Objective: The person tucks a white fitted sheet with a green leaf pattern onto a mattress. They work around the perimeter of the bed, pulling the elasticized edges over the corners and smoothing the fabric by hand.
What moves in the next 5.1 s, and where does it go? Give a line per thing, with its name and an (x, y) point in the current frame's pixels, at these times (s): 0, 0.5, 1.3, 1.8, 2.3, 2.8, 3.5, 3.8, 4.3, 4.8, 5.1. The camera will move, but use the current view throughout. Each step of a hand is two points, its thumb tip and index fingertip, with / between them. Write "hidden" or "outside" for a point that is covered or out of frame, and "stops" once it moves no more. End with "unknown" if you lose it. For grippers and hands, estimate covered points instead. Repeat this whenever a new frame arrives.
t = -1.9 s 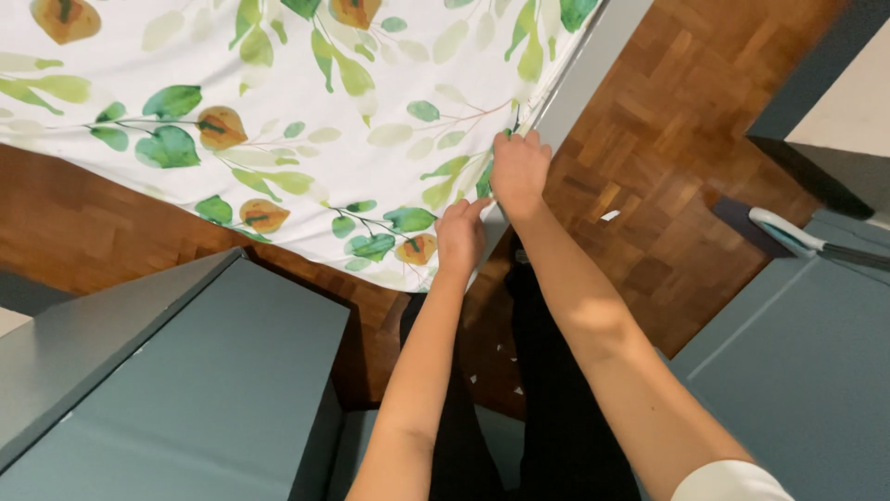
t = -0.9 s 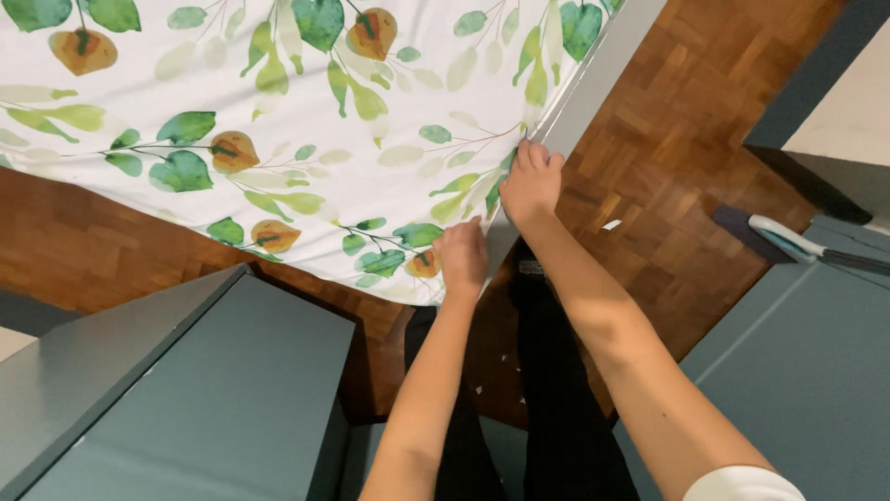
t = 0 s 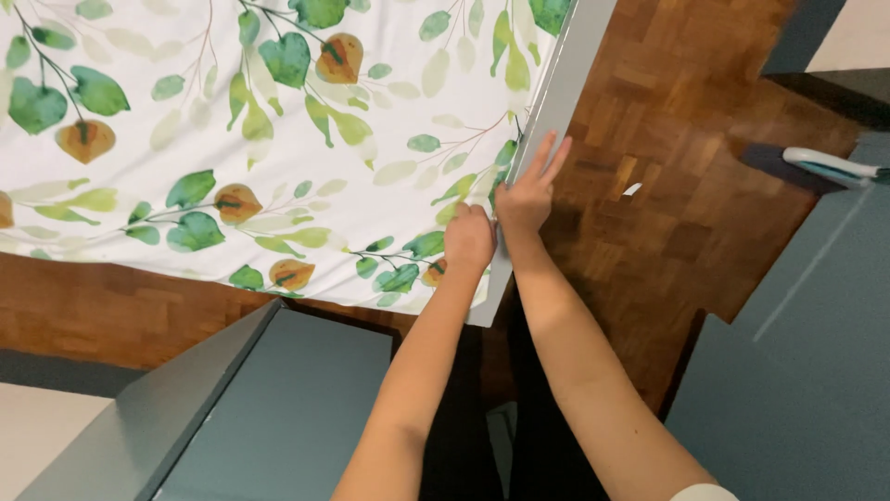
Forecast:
white fitted sheet with green leaf pattern: (313, 146) (310, 112) (329, 54) (336, 33) (338, 23) (338, 6) (337, 32) (335, 78) (335, 204) (356, 276) (359, 273)
left hand: (494, 223)/(477, 220) (482, 191)/(481, 197) (536, 88)/(528, 56) (546, 57)/(530, 44) (556, 23)/outside outside (554, 7)/outside (505, 143)/(499, 134) (431, 315)/(418, 299) (399, 352)/(399, 349) (431, 360)/(431, 363)
right hand: (507, 187)/(551, 133) (518, 144)/(570, 92) (548, 56)/outside (568, 4)/outside (567, 2)/outside outside outside (530, 35)/(520, 7) (447, 293)/(432, 281) (429, 338)/(416, 325) (420, 346)/(414, 336)

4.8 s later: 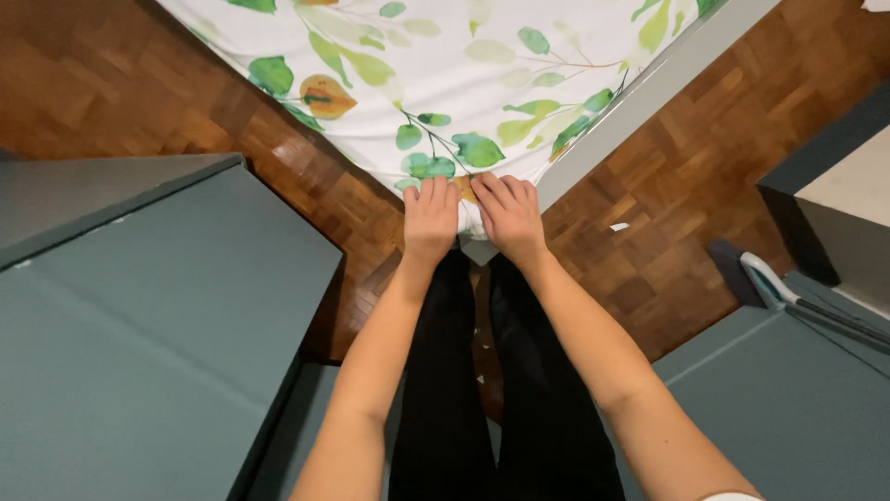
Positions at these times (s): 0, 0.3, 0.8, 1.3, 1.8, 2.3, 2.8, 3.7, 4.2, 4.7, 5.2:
white fitted sheet with green leaf pattern: (452, 84) (447, 90) (445, 89) (443, 95) (446, 90) (448, 87) (451, 84) (458, 72) (451, 27) (455, 13) (412, 24)
left hand: (459, 184)/(453, 187) (463, 225)/(459, 230) (457, 235)/(453, 224) (459, 239)/(451, 248) (460, 244)/(456, 245) (464, 235)/(440, 235) (467, 234)/(453, 236) (419, 199)/(400, 196) (412, 205)/(395, 193) (412, 198)/(402, 194) (339, 168)/(345, 161)
right hand: (475, 200)/(469, 180) (467, 201)/(460, 191) (470, 214)/(465, 206) (476, 230)/(472, 229) (472, 234)/(473, 236) (457, 203)/(459, 198) (474, 225)/(467, 195) (475, 221)/(486, 218) (413, 219)/(381, 182) (409, 204)/(382, 177) (335, 182)/(306, 161)

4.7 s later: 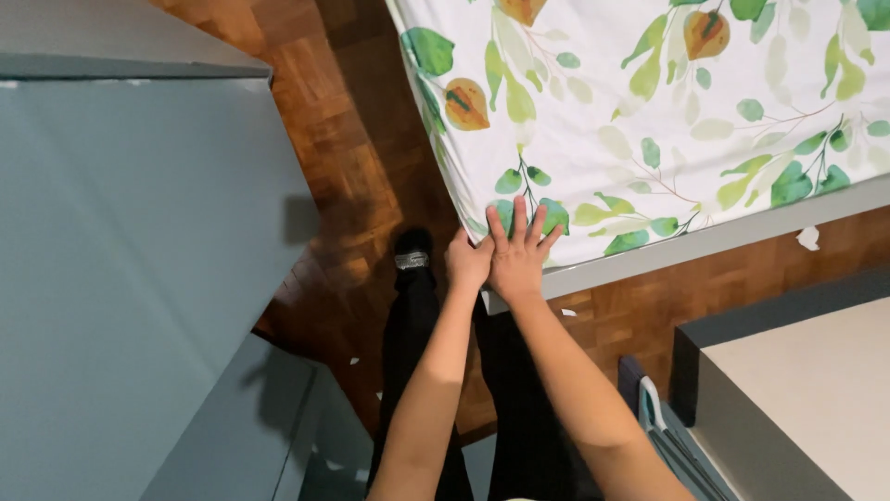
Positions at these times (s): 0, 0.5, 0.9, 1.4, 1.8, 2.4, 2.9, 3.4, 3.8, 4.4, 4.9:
white fitted sheet with green leaf pattern: (640, 114) (624, 111) (601, 102) (614, 98) (637, 80) (635, 54) (636, 65) (614, 95) (599, 97) (616, 85) (622, 81)
left hand: (493, 238)/(476, 226) (453, 180)/(450, 171) (439, 163)/(449, 160) (435, 127)/(428, 121) (416, 137)/(419, 139) (480, 141)/(481, 111) (482, 139)/(477, 140) (482, 185)/(470, 188) (478, 199)/(464, 202) (488, 203)/(477, 203) (542, 220)/(534, 227)
right hand: (487, 242)/(486, 210) (448, 194)/(435, 161) (430, 151)/(424, 132) (433, 153)/(424, 129) (438, 185)/(433, 148) (496, 118)/(494, 114) (500, 180)/(513, 146) (485, 218)/(498, 194) (484, 227)/(491, 202) (498, 235)/(490, 228) (573, 216)/(568, 208)

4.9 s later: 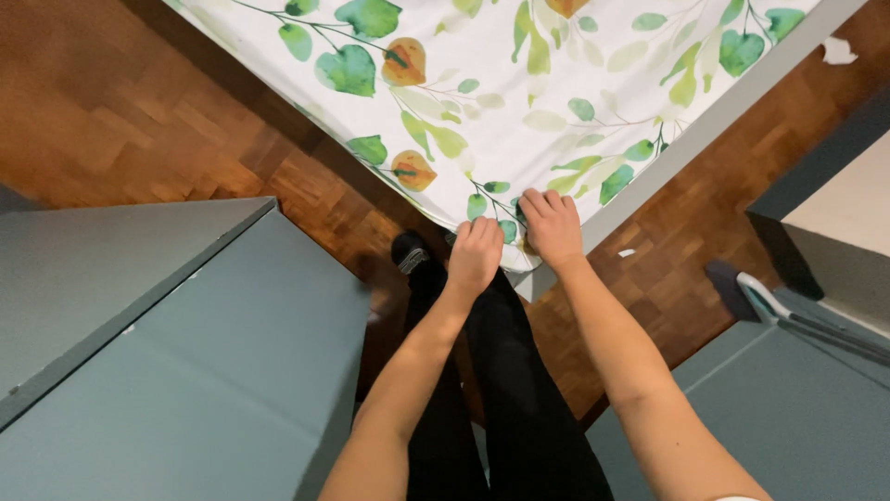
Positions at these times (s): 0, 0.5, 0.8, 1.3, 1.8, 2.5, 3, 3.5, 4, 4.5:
white fitted sheet with green leaf pattern: (501, 95) (509, 104) (532, 104) (545, 111) (550, 99) (552, 99) (552, 104) (548, 101) (535, 96) (534, 96)
left hand: (498, 229)/(497, 236) (515, 246)/(515, 247) (538, 250)/(534, 246) (549, 240)/(536, 229) (576, 187)/(574, 180) (602, 208)/(589, 203) (612, 211)/(601, 210) (605, 212)/(600, 218) (619, 213)/(617, 204) (621, 217)/(617, 198)
right hand: (527, 207)/(521, 202) (549, 181)/(539, 175) (577, 195)/(563, 182) (583, 179)/(582, 179) (601, 180)/(592, 178) (623, 197)/(612, 189) (634, 213)/(628, 207) (640, 197)/(630, 190) (605, 198)/(608, 187) (647, 171)/(649, 165)

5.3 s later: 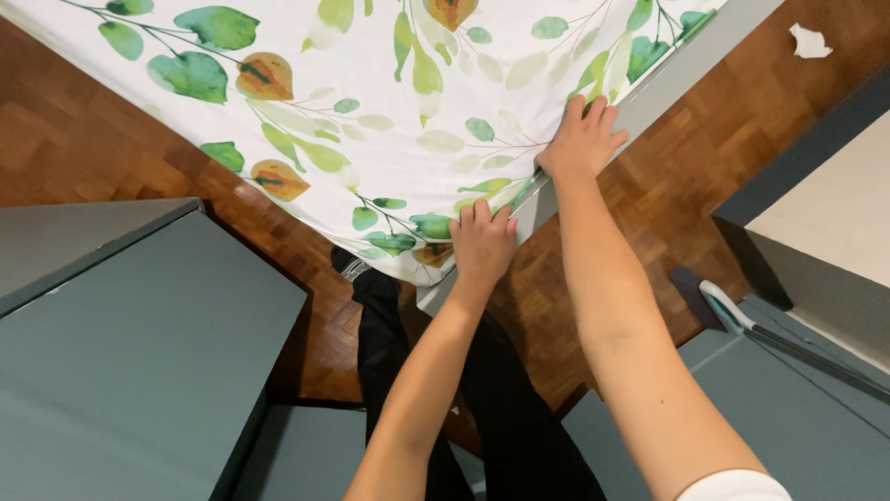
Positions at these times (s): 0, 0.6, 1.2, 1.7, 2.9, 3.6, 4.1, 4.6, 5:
white fitted sheet with green leaf pattern: (389, 111) (373, 100) (363, 48) outside outside outside outside (458, 13) (407, 68)
left hand: (516, 220)/(507, 208) (521, 227)/(510, 201) (502, 212)/(510, 178) (529, 171)/(527, 167) (648, 84)/(644, 42) (648, 70)/(660, 24) (642, 76)/(660, 27) (584, 147)/(594, 124) (427, 232)/(420, 212)
right hand: (558, 140)/(574, 112) (565, 152)/(636, 132) (575, 149)/(650, 114) (591, 139)/(653, 110) (633, 107)/(705, 60) (702, 50)/outside (706, 44)/outside (637, 90)/(643, 44) (464, 205)/(455, 177)

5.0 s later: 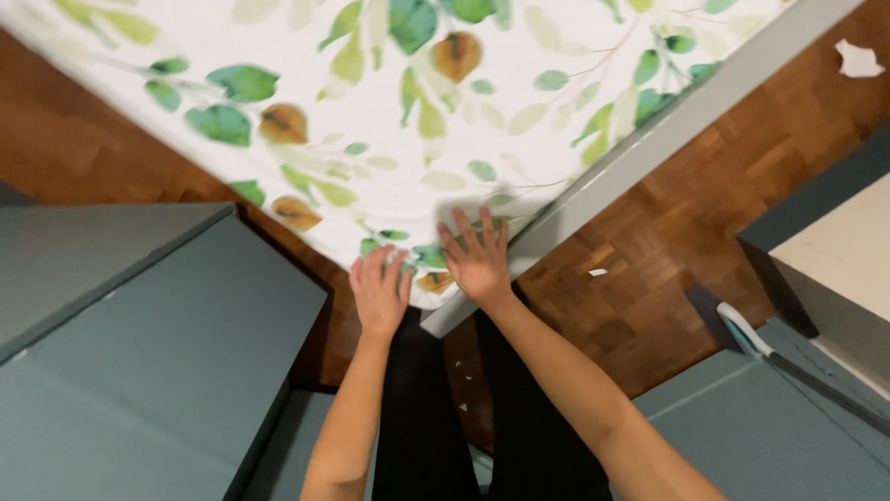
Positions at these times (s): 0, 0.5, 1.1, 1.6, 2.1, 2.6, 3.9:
white fitted sheet with green leaf pattern: (396, 122) (389, 158) (369, 173) (372, 175) (378, 172) (400, 192) (407, 205)
left hand: (411, 270)/(405, 253) (324, 276)/(323, 277) (315, 284)/(317, 277) (348, 292)/(352, 288) (350, 302)/(354, 298) (388, 318)/(391, 316) (387, 332)/(391, 333)
right hand: (446, 248)/(437, 224) (329, 289)/(334, 287) (316, 313)/(312, 309) (328, 327)/(322, 323) (331, 332)/(332, 330) (366, 336)/(360, 329) (378, 341)/(377, 339)

